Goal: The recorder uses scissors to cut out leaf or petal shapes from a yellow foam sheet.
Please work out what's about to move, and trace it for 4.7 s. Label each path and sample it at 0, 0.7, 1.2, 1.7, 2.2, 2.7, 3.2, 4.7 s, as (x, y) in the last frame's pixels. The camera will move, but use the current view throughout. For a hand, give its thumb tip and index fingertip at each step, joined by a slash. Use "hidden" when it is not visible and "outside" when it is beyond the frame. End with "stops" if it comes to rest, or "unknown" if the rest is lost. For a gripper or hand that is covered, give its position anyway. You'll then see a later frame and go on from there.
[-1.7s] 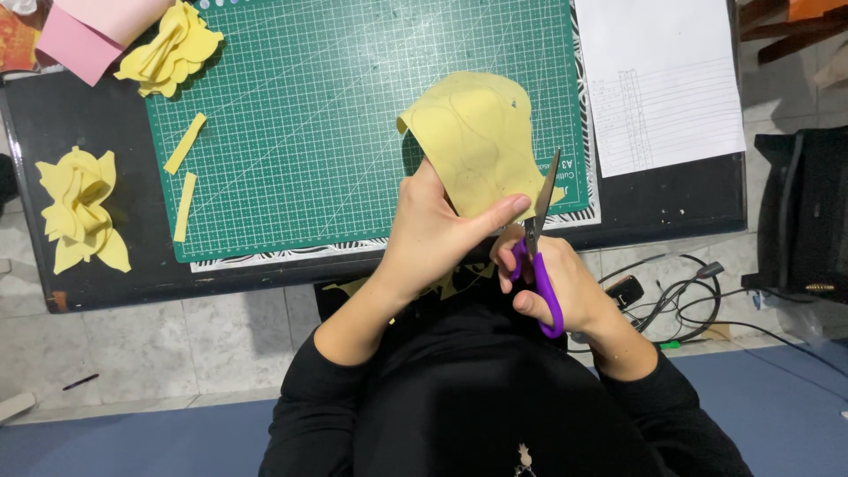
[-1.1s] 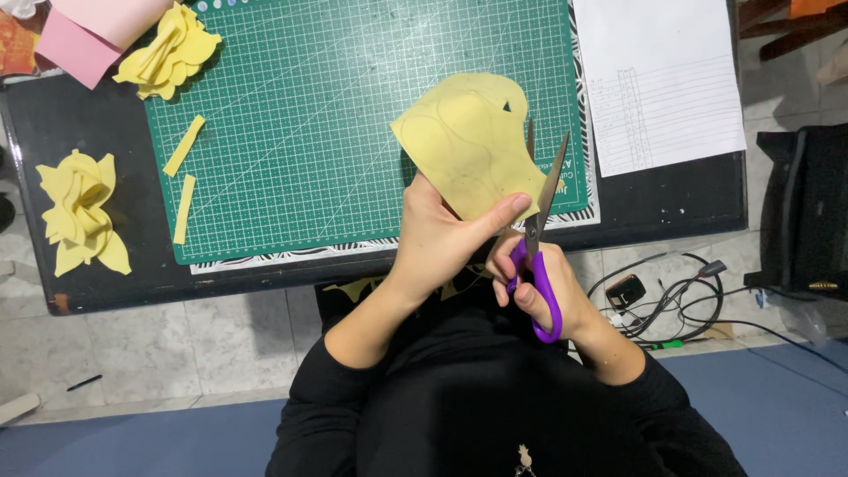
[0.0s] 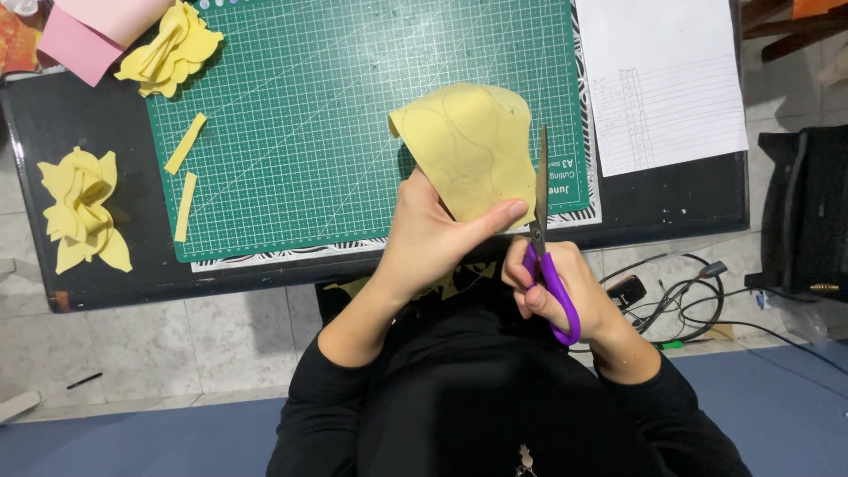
yellow foam sheet with traced outlines: (473, 151) (477, 153) (476, 155) (480, 156) (481, 156) (485, 159) (486, 159) (494, 166)
left hand: (525, 211)/(492, 169) (525, 209)/(491, 169) (516, 205)/(482, 163) (521, 208)/(486, 165) (514, 212)/(490, 151) (513, 213)/(495, 151) stops
right hand: (523, 297)/(525, 292) (521, 302)/(517, 282) (519, 304)/(531, 295) (526, 307)/(526, 286) (527, 304)/(541, 295) (534, 302)/(533, 285) (531, 309)/(553, 294) (545, 309)/(550, 277)

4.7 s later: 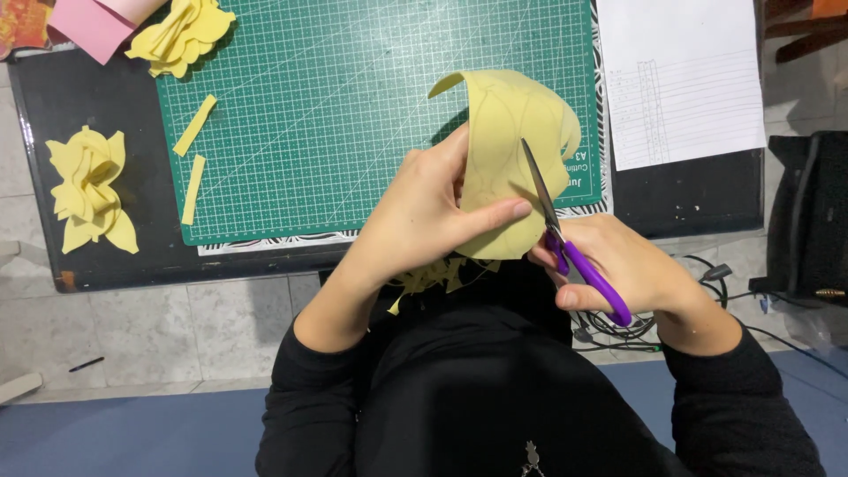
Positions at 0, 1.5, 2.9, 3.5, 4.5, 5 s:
purple-handled scissors: (556, 235) (553, 230) (553, 226) (555, 220) stops
yellow foam sheet with traced outlines: (511, 156) (513, 133) (512, 140) (501, 107) (481, 111) (486, 115)
left hand: (525, 211)/(516, 144) (523, 202)/(498, 110) (523, 208)/(500, 113) (525, 184)/(499, 120) (522, 191)/(494, 137) (522, 193)/(500, 137)
right hand: (557, 305)/(561, 273) (522, 285)/(516, 267) (519, 283)/(508, 261) (518, 277)/(509, 251) (550, 273)/(543, 256) (521, 264)/(516, 243)

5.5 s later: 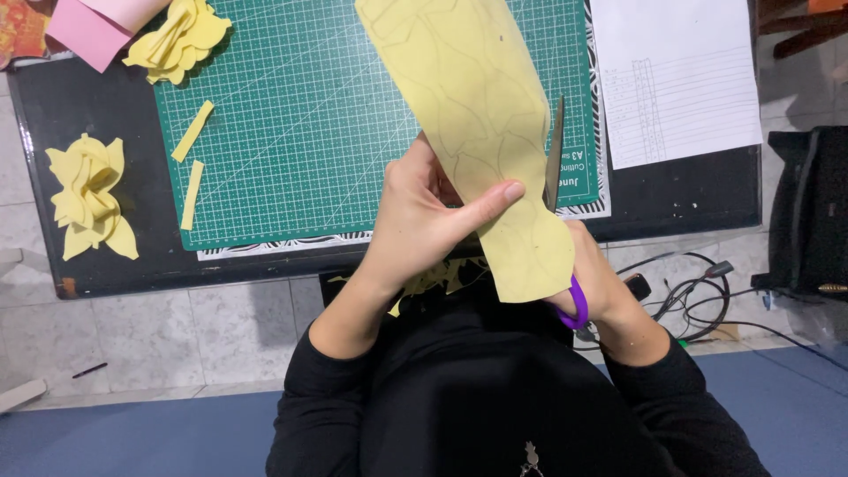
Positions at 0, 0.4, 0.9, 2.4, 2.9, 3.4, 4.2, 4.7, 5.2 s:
yellow foam sheet with traced outlines: (480, 119) (488, 120) (497, 124) (511, 129) (511, 128) (520, 120) (520, 117) (529, 118) (529, 119)
left hand: (513, 196)/(490, 141) (518, 191)/(496, 131) (519, 194)/(501, 132) (524, 209)/(514, 120) (520, 211)/(513, 119) (528, 197)/(518, 109) (520, 198)/(510, 101) (522, 205)/(517, 103) (523, 205)/(517, 99)
right hand: (518, 279)/(513, 256) (525, 279)/(525, 263) (527, 280)/(530, 261) (531, 286)/(540, 272) (541, 288)/(553, 278) (537, 287)/(548, 272) (549, 286)/(567, 273) (544, 282)/(560, 267) (554, 282)/(568, 271)

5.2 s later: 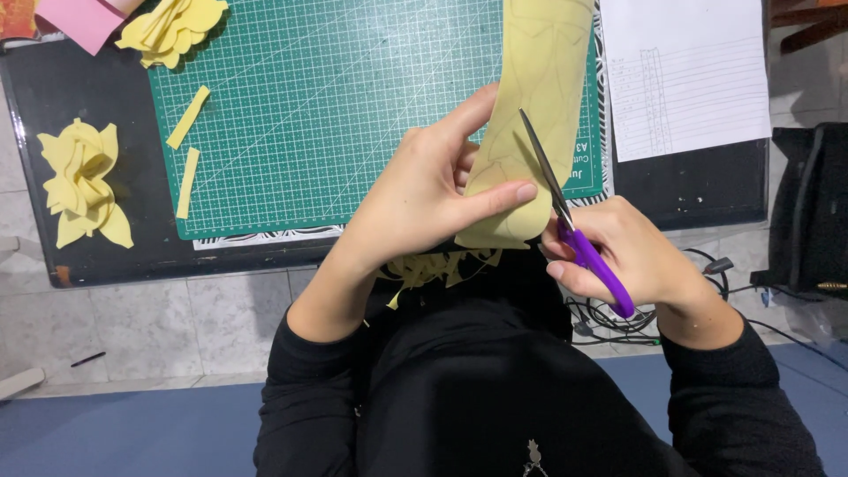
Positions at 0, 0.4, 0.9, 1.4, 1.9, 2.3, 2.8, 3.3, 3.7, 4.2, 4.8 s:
purple-handled scissors: (563, 217) (565, 216) (562, 210) (565, 204) (562, 210) (549, 223) (549, 219) (552, 220) (554, 220) (563, 188) (528, 186)
yellow foam sheet with traced outlines: (537, 106) (532, 106) (529, 114) (540, 117) (537, 158) (494, 170) (522, 163) (519, 167) (513, 168) (488, 128) (525, 99)
left hand: (528, 196)/(524, 86) (528, 181)/(515, 76) (530, 184)/(504, 77) (533, 187)/(501, 84) (511, 171)/(510, 71) (498, 172)/(499, 60) (487, 177)/(490, 61) (494, 178)/(498, 59) (496, 180)/(502, 60) (468, 136)/(492, 137) (503, 125)/(505, 125)
right hand: (557, 276)/(571, 265) (542, 274)/(558, 265) (535, 270)/(511, 258) (530, 261)/(524, 268) (557, 281)/(554, 259) (553, 290)/(554, 283) (548, 291)/(564, 270) (544, 291)/(577, 270) (548, 293)/(585, 271) (539, 261)/(545, 258) (493, 258)/(507, 244)

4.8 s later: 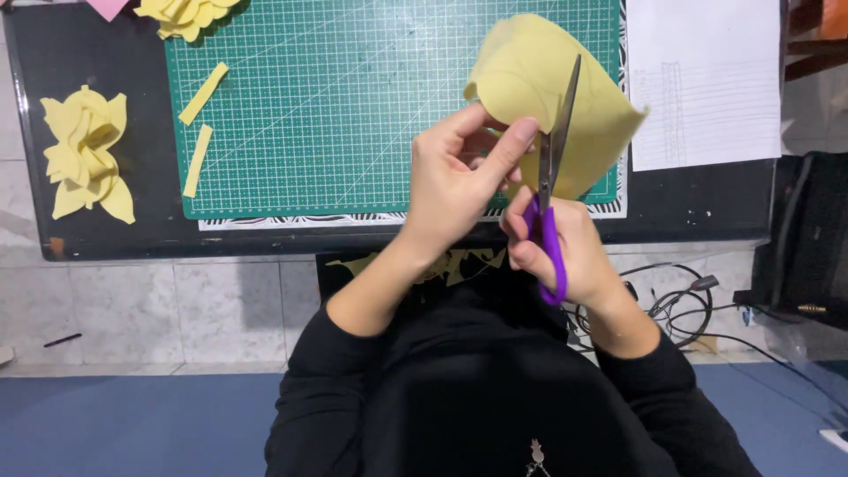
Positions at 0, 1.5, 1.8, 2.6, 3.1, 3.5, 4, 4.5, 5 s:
purple-handled scissors: (546, 188) (566, 197) (563, 195) (559, 198) (565, 199) (566, 200) (562, 202) (567, 205) (570, 205)
left hand: (530, 124)/(531, 125) (542, 148)/(541, 141) (548, 143)/(541, 140) (546, 152)/(547, 138) (548, 159)/(541, 165) (546, 157)/(537, 167) (541, 151)/(519, 170) (544, 155)/(516, 179) (549, 157)/(520, 65)
right hand: (507, 256)/(519, 244) (542, 270)/(563, 252) (540, 266)/(545, 251) (542, 263)/(540, 254) (552, 271)/(539, 249) (548, 269)/(549, 260) (543, 270)/(542, 257) (552, 272)/(551, 261) (548, 271)/(550, 260)

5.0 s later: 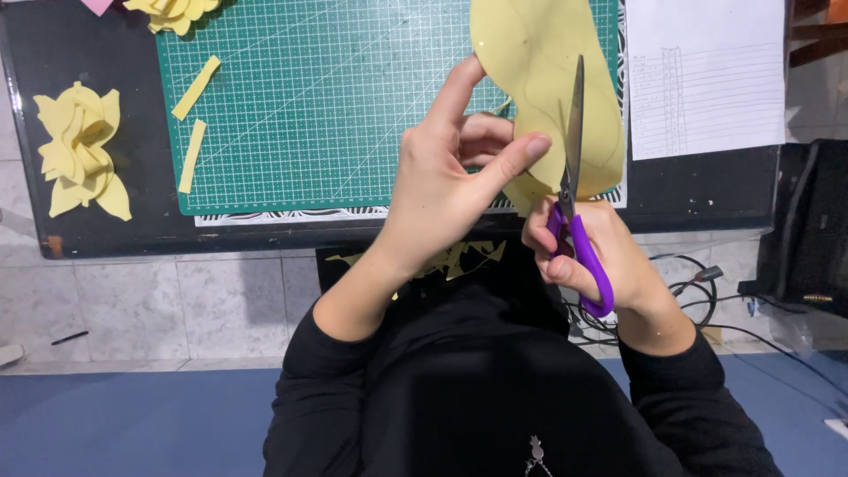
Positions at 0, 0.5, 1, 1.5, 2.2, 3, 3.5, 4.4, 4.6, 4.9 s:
purple-handled scissors: (567, 199) (570, 200) (574, 203) (581, 205) (587, 204) (592, 204) stops
yellow foam sheet with traced outlines: (553, 90) (562, 90) (561, 90) (586, 87) (586, 89) (605, 89) (613, 89) (627, 103) (626, 102) (620, 97)
left hand: (544, 150)/(512, 57) (549, 161)/(521, 52) (546, 165)/(523, 54) (557, 173)/(544, 49) (552, 162)/(542, 40) (555, 174)/(561, 45) (553, 165)/(567, 31) (561, 182)/(582, 35) (560, 182)/(581, 35) (554, 168)/(566, 44)
right hand: (545, 266)/(548, 255) (559, 274)/(553, 254) (552, 278)/(569, 269) (565, 284)/(568, 258) (563, 284)/(587, 263) (576, 285)/(593, 258) (582, 283)/(596, 253) (579, 287)/(612, 261) (578, 286)/(613, 261) (575, 279)/(605, 259)

